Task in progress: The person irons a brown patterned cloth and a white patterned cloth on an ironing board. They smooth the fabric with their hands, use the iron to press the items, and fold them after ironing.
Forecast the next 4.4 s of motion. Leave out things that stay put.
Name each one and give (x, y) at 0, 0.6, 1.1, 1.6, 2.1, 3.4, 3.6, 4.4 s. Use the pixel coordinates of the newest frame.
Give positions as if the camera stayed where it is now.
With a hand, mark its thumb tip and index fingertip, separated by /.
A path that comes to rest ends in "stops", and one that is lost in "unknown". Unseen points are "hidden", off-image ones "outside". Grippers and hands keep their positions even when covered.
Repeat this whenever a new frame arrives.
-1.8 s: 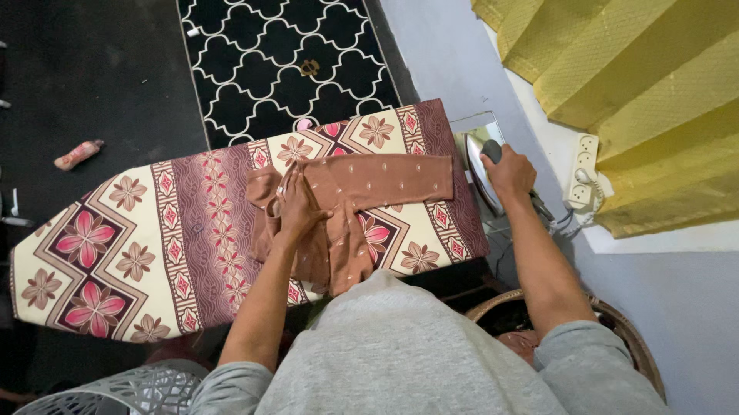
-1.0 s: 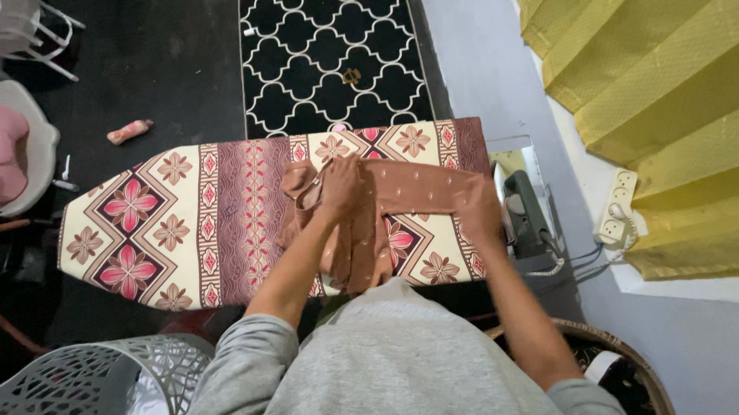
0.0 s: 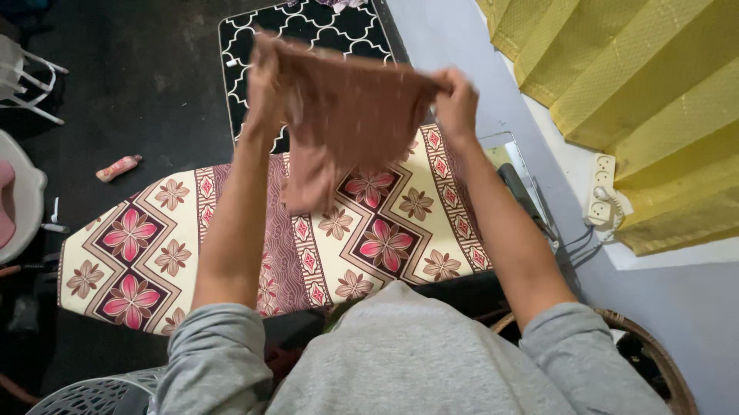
brown patterned shirt: (344, 113) (374, 176) (377, 190) (378, 198) (380, 197) (388, 202) (384, 204) (367, 201)
grey clothes iron: (517, 194) (517, 194) (517, 194) (517, 194) (517, 194) (501, 189) (497, 193) (391, 226)
left hand: (262, 52)/(286, 55) (328, 232)/(329, 234) (328, 267)/(329, 261) (319, 275)/(328, 272) (382, 262)/(379, 260) (345, 236)/(343, 220) (335, 237)/(336, 229) (299, 244)/(301, 241)
right hand: (443, 93)/(431, 77) (459, 196)/(446, 195) (458, 230)/(448, 233) (453, 231)/(458, 229) (456, 240)/(468, 230) (497, 181)/(510, 165) (495, 184)/(513, 174) (389, 217)/(396, 199)

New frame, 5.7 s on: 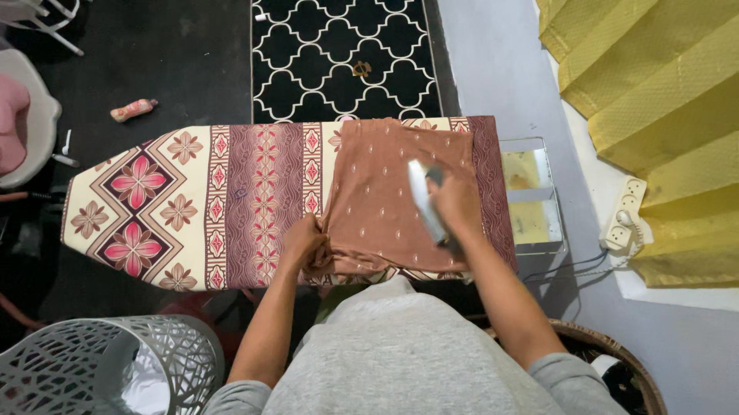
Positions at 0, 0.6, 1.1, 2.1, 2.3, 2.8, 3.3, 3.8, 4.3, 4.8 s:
grey clothes iron: (431, 204) (408, 204) (475, 183) (425, 217) (425, 217) (422, 214) (371, 180) (447, 173) (432, 195) (368, 229)
left hand: (324, 237)/(315, 229) (347, 164)/(334, 152) (348, 155)/(345, 156) (339, 162)/(337, 155) (333, 161)/(330, 155) (331, 164)/(326, 156) (333, 166)/(318, 154) (354, 178)/(348, 159) (340, 215)/(326, 209) (327, 225)/(314, 216)
right hand: (431, 186)/(444, 187) (403, 185)/(417, 182) (472, 150)/(488, 153) (471, 132)/(472, 135) (472, 135)/(479, 129) (411, 197)/(414, 202) (357, 157)/(362, 153) (444, 139)/(463, 141) (431, 161)/(434, 169) (355, 226)/(362, 216)

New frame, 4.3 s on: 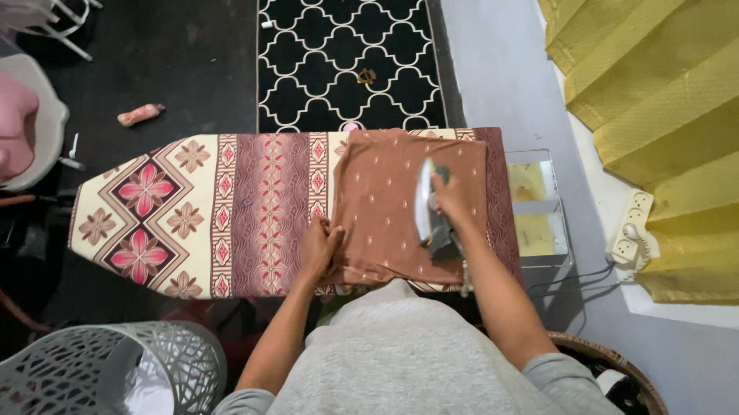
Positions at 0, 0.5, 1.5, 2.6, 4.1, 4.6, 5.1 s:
brown patterned shirt: (398, 207) (406, 205) (405, 205) (406, 197) (400, 186) (399, 186) (407, 184)
grey clothes iron: (434, 207) (369, 243) (384, 215) (460, 176) (460, 176) (454, 171) (415, 241)
left hand: (340, 228)/(326, 223) (327, 238)/(314, 228) (337, 245)/(323, 227) (364, 245)/(358, 228) (332, 220)/(318, 208) (333, 220)/(321, 210) (345, 223)/(329, 208)
right hand: (433, 175)/(436, 183) (355, 241)/(362, 230) (370, 201)/(376, 191) (457, 277)/(463, 249) (480, 207)/(491, 201) (468, 163)/(469, 145) (405, 240)/(411, 213)

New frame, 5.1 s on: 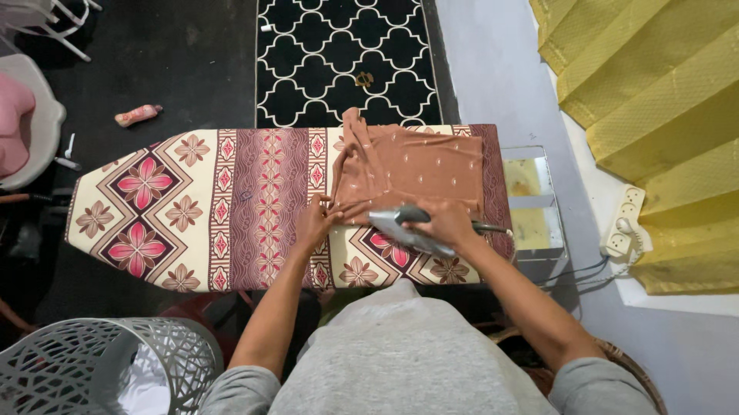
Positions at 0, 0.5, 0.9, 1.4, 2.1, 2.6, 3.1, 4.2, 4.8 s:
brown patterned shirt: (404, 175) (397, 176) (402, 176) (393, 185) (390, 182) (398, 180) stops
grey clothes iron: (412, 231) (453, 219) (396, 218) (435, 190) (462, 177) (442, 167) (436, 168) (521, 197) (527, 206)
left hand: (342, 214)/(326, 200) (333, 216)/(315, 199) (330, 218)/(314, 199) (325, 223)/(322, 205) (343, 214)/(334, 204) (339, 215)/(341, 200) (380, 187)/(374, 181) (382, 175)/(379, 175) (353, 204)/(344, 201)
right hand: (403, 228)/(408, 202) (440, 212)/(457, 203) (385, 224)/(394, 206) (418, 178)/(433, 166) (364, 138)/(364, 136) (473, 174)/(467, 167) (443, 163)/(446, 139) (521, 190)/(539, 168) (451, 166)/(455, 158)

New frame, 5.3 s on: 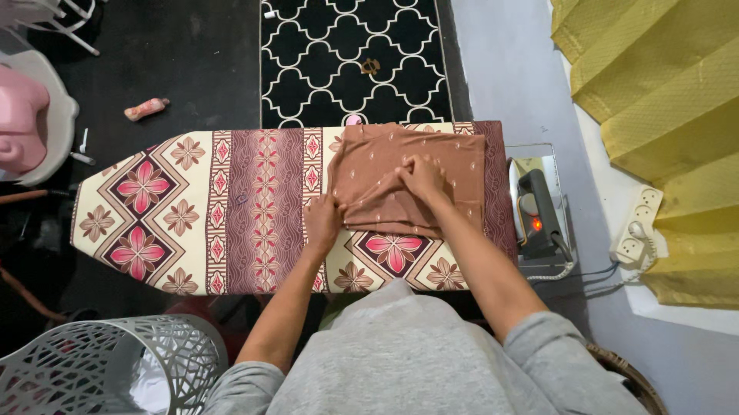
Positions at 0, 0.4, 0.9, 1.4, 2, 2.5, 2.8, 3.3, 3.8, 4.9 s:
brown patterned shirt: (402, 181) (396, 181) (403, 181) (399, 183) (406, 182) (395, 186) (394, 190) (387, 203) (396, 206) (393, 200)
left hand: (346, 205)/(336, 202) (364, 193)/(357, 192) (363, 229)/(355, 209) (335, 216)/(330, 213) (366, 211)/(370, 197) (336, 162)/(327, 153) (339, 170)/(336, 166) (336, 165)/(332, 165) (374, 180)/(370, 169) (403, 199)/(403, 174)
right hand: (396, 170)/(406, 165) (449, 189)/(452, 183) (454, 179)/(469, 166) (398, 170)/(402, 169) (449, 185)/(461, 169) (388, 135)/(392, 144) (390, 130)/(389, 134) (422, 204)/(418, 201) (448, 166)/(446, 158) (505, 169)/(514, 163)

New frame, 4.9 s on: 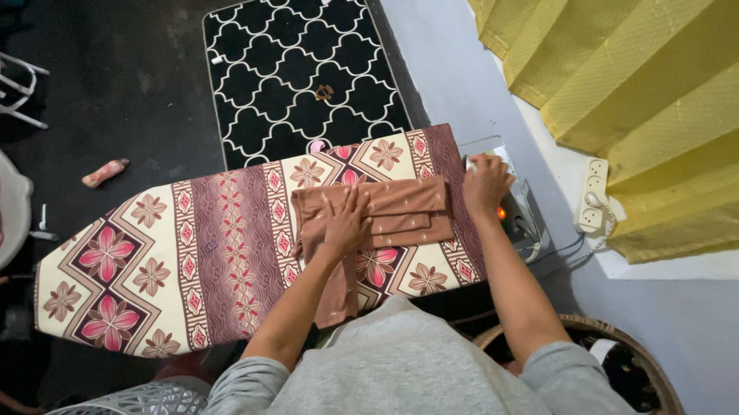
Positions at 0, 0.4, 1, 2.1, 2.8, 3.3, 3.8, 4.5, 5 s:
brown patterned shirt: (364, 219) (364, 219) (353, 234) (353, 236) (349, 233) (349, 231) (362, 222) (371, 211) (369, 211)
grey clothes iron: (503, 205) (493, 192) (383, 211) (344, 205) (418, 207) (399, 213) (435, 212) (492, 196) (495, 197)
left hand: (372, 217)/(368, 192) (398, 221)/(399, 199) (311, 226)/(296, 222) (307, 233)/(297, 229) (307, 249)/(291, 249) (321, 292)/(308, 291) (356, 240)/(340, 233) (404, 192)/(399, 175) (389, 219)/(386, 196)
right hand: (465, 171)/(473, 164) (493, 183)/(510, 165) (371, 202)/(372, 183) (322, 201)/(331, 184) (401, 207)/(408, 192) (382, 212)/(389, 193) (416, 197)/(430, 185) (485, 175)/(505, 170) (487, 178)/(507, 172)

